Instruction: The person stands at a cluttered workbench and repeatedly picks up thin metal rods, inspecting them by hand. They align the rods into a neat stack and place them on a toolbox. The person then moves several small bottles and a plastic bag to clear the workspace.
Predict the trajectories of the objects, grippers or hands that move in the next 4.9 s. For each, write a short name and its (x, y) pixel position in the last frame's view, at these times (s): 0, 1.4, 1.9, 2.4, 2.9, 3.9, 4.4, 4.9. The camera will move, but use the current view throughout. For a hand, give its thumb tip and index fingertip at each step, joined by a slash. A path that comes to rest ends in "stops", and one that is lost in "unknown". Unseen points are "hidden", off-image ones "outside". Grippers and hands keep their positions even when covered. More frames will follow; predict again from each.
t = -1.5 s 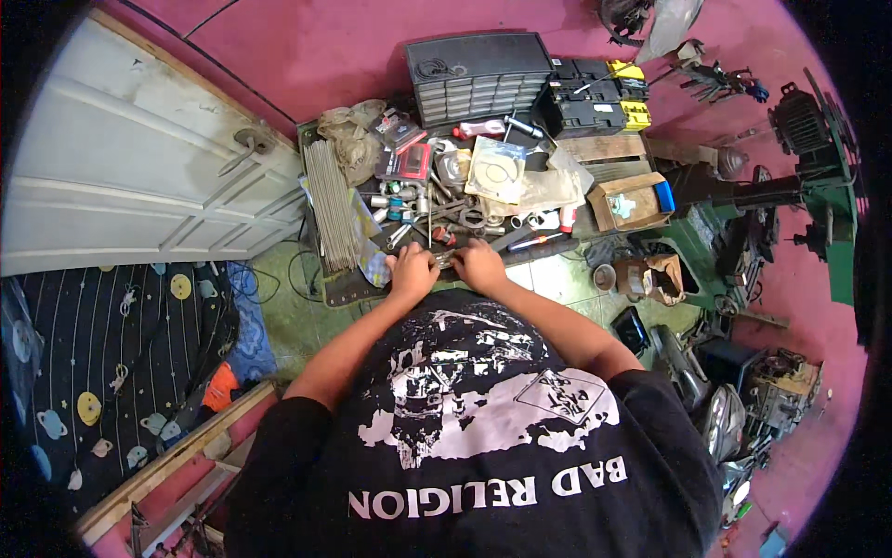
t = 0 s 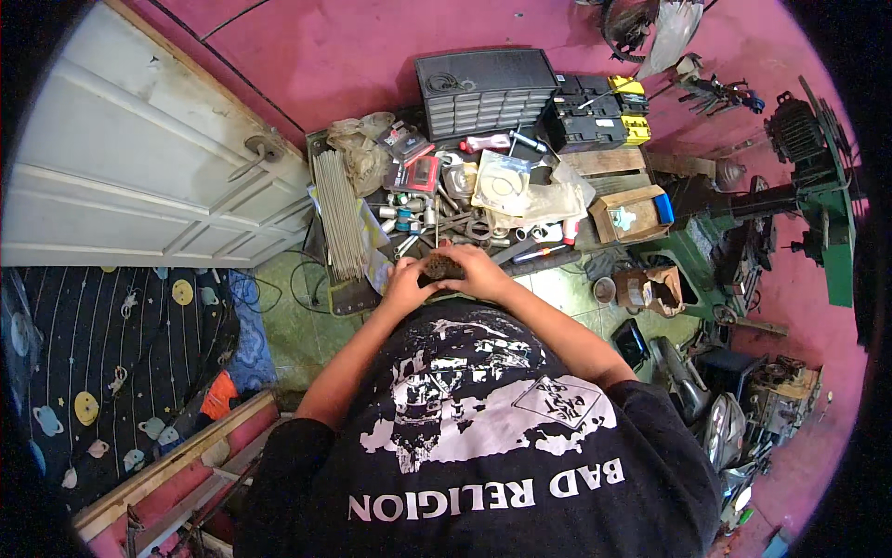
single thin metal rod: (436, 225) (436, 225) (436, 225) (436, 227) (446, 239) (449, 252) (443, 265) (446, 255)
left hand: (438, 286)/(432, 263) (439, 286)/(430, 269) (437, 249)/(429, 249) (435, 252)/(430, 246) (432, 266)/(429, 259) (444, 258)/(436, 258) (439, 254)/(433, 256) (446, 259)/(440, 256)
right hand: (442, 286)/(435, 256) (476, 271)/(476, 253) (470, 266)/(468, 252) (465, 264)/(463, 252) (460, 252)/(464, 237) (449, 252)/(449, 248) (448, 244)/(446, 244) (446, 253)/(451, 252)

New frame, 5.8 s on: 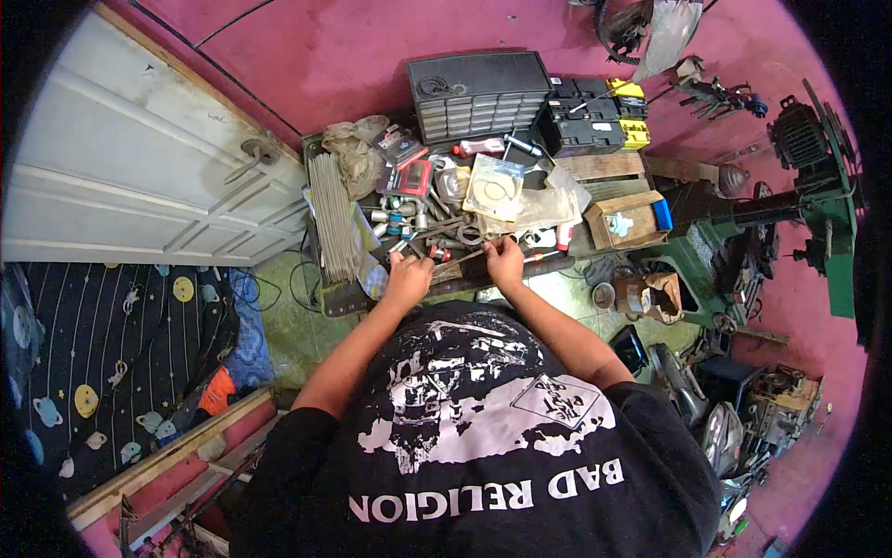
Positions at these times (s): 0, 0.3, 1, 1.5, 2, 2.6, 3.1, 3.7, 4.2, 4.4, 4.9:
bundle of thin metal rods: (447, 273) (444, 275) (412, 280) stops
single thin metal rod: hidden hidden hidden hidden (386, 266) (398, 262) (404, 259) stops
left hand: (430, 272)/(429, 270) (432, 272)/(429, 269) (391, 254)/(387, 238) (380, 251)/(381, 248) (381, 268)/(380, 262) (397, 264)/(397, 257) (404, 261)/(400, 264) (398, 260)/(396, 254) stops
right hand: (485, 243)/(492, 249) (456, 260)/(467, 265) (420, 257)/(418, 250) (423, 250)/(422, 244) (396, 272)/(398, 261) (409, 264)/(411, 257) (410, 260)/(412, 260) (406, 254)/(404, 252) stops

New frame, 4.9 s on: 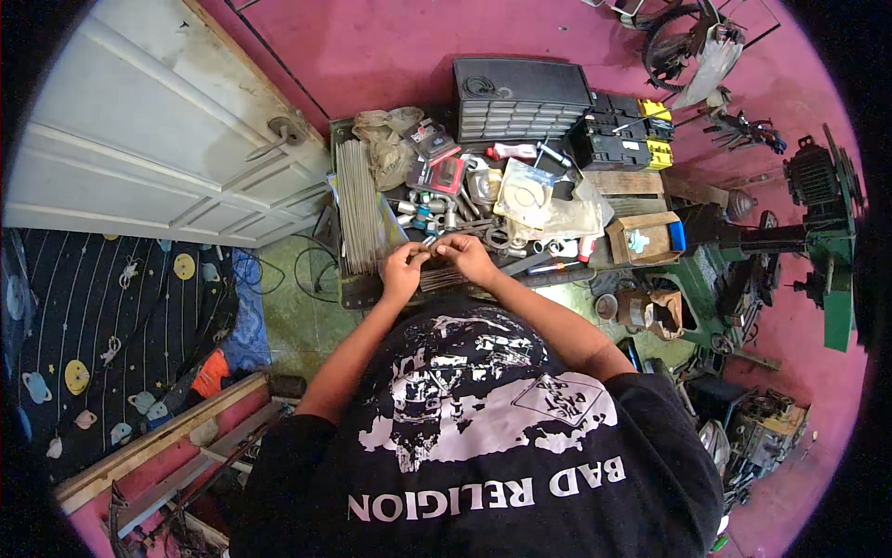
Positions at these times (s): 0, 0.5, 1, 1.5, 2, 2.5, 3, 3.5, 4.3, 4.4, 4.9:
bundle of thin metal rods: (442, 278) (442, 278) (442, 278) (442, 278) (442, 278) (466, 272) (467, 273) (458, 273) (442, 273) stops
single thin metal rod: (428, 250) (433, 247) (456, 253) (498, 264) (484, 266) hidden hidden hidden hidden hidden hidden
left hand: (425, 254)/(423, 249) (433, 257)/(430, 251) (451, 259)/(450, 250) (451, 274)/(457, 273) (447, 274)/(456, 266) (451, 288)/(450, 265) (453, 290)/(451, 268) (447, 284)/(449, 259) (444, 285)/(439, 270) (443, 285)/(439, 271) (452, 288)/(449, 256)
right hand: (435, 251)/(433, 251) (438, 240)/(443, 255) (465, 249)/(467, 244) (519, 250)/(522, 252) (502, 257)/(506, 258) (473, 278)/(481, 261) (469, 285)/(473, 262) (464, 287)/(459, 258) (459, 289)/(457, 264) stops

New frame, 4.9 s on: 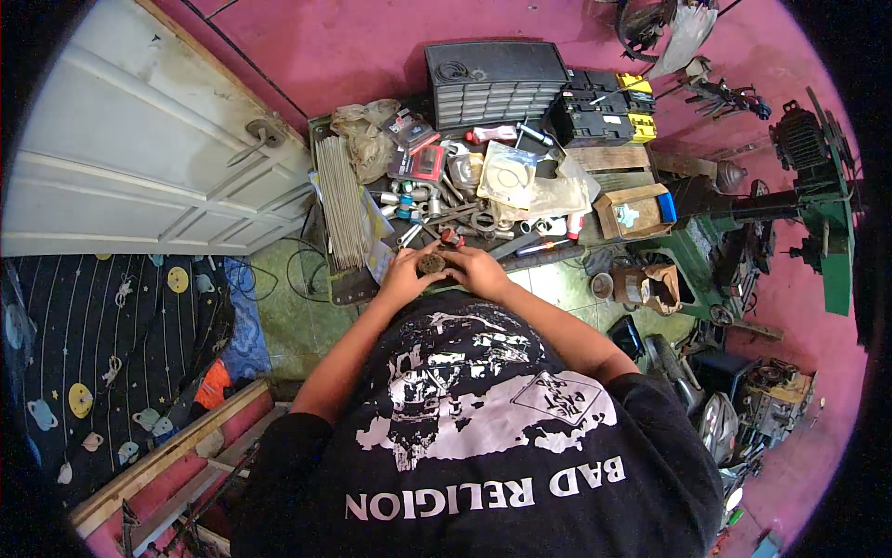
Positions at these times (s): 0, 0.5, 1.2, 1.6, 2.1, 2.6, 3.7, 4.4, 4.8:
bundle of thin metal rods: (431, 264) (427, 256) (425, 258) (425, 251) (422, 228) (425, 225) (522, 54) (516, 52) (515, 53)
left hand: (442, 275)/(437, 244) (425, 236)/(428, 237) (410, 224)/(419, 229) (412, 219)/(418, 225) (429, 209)/(426, 220) (429, 234)/(433, 226) (510, 65)/(510, 48) (495, 57)/(493, 37) (501, 61)/(496, 39)
right hand: (451, 272)/(443, 253) (440, 248)/(434, 235) (445, 260)/(444, 256) (440, 241)/(441, 237) (429, 269)/(433, 237) (415, 264)/(418, 258) (545, 63)/(541, 46) (539, 57)/(530, 31) (528, 67)/(528, 37)

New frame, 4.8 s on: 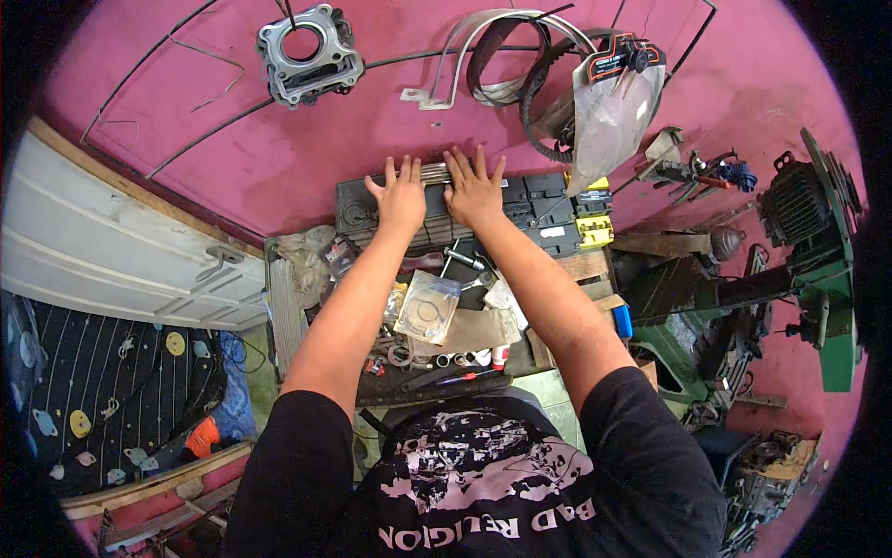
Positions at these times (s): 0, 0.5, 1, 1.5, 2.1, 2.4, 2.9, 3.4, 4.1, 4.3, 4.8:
small bottle with red cap and white label: (499, 359) (499, 359) (499, 359) (496, 358) (492, 357) (494, 353) (431, 313) (344, 185) stops
clear plastic bag with gaskets: (439, 315) (439, 315) (439, 315) (439, 315) (439, 315) (439, 315) (439, 315) (439, 315) (439, 315) (429, 311) (411, 296)
left hand: (420, 185)/(415, 159) (416, 188)/(415, 163) (417, 191)/(416, 166) (426, 319)/(424, 294) (490, 369)/(494, 349) (489, 366)/(495, 342) (436, 325)/(433, 308) (345, 197)/(340, 178) (344, 212)/(332, 190) (419, 332)/(418, 297) (401, 309)/(401, 301)
right hand: (449, 187)/(449, 152) (444, 186)/(453, 156) (442, 190)/(454, 158) (448, 341)/(436, 327) (501, 367)/(499, 345) (491, 359)/(499, 344) (444, 322)/(437, 294) (358, 191)/(351, 169) (369, 213)/(367, 191) (444, 342)/(425, 310) (432, 295)/(422, 284)

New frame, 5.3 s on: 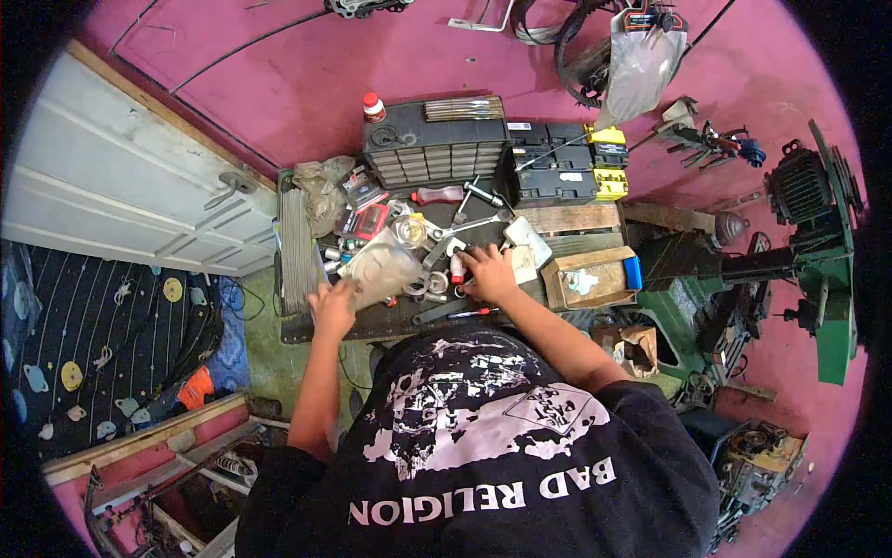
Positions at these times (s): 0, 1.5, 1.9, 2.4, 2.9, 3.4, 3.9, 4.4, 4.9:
small bottle with red cap and white label: (457, 268) (395, 109) (394, 109) (392, 107) (392, 100) stops
bottle of red fluid: (438, 194) (438, 194) (438, 194) (438, 194) (438, 194) (431, 201) (431, 186) (433, 135) (409, 105)
left hand: (347, 305)/(353, 282) (400, 116)/(393, 104) (395, 119)/(385, 117) (381, 123)/(363, 112) (377, 134)/(364, 123) (428, 206)/(417, 204) (439, 193)/(422, 170) (429, 152)/(416, 137) (409, 114)/(392, 106)
right hand: (465, 290)/(463, 252) (394, 102)/(398, 104) (394, 101)/(400, 105) (393, 98)/(401, 101) (406, 116)/(413, 111) (451, 202)/(448, 192) (433, 202)/(434, 179) (434, 157)/(428, 142) (415, 120)/(417, 102)

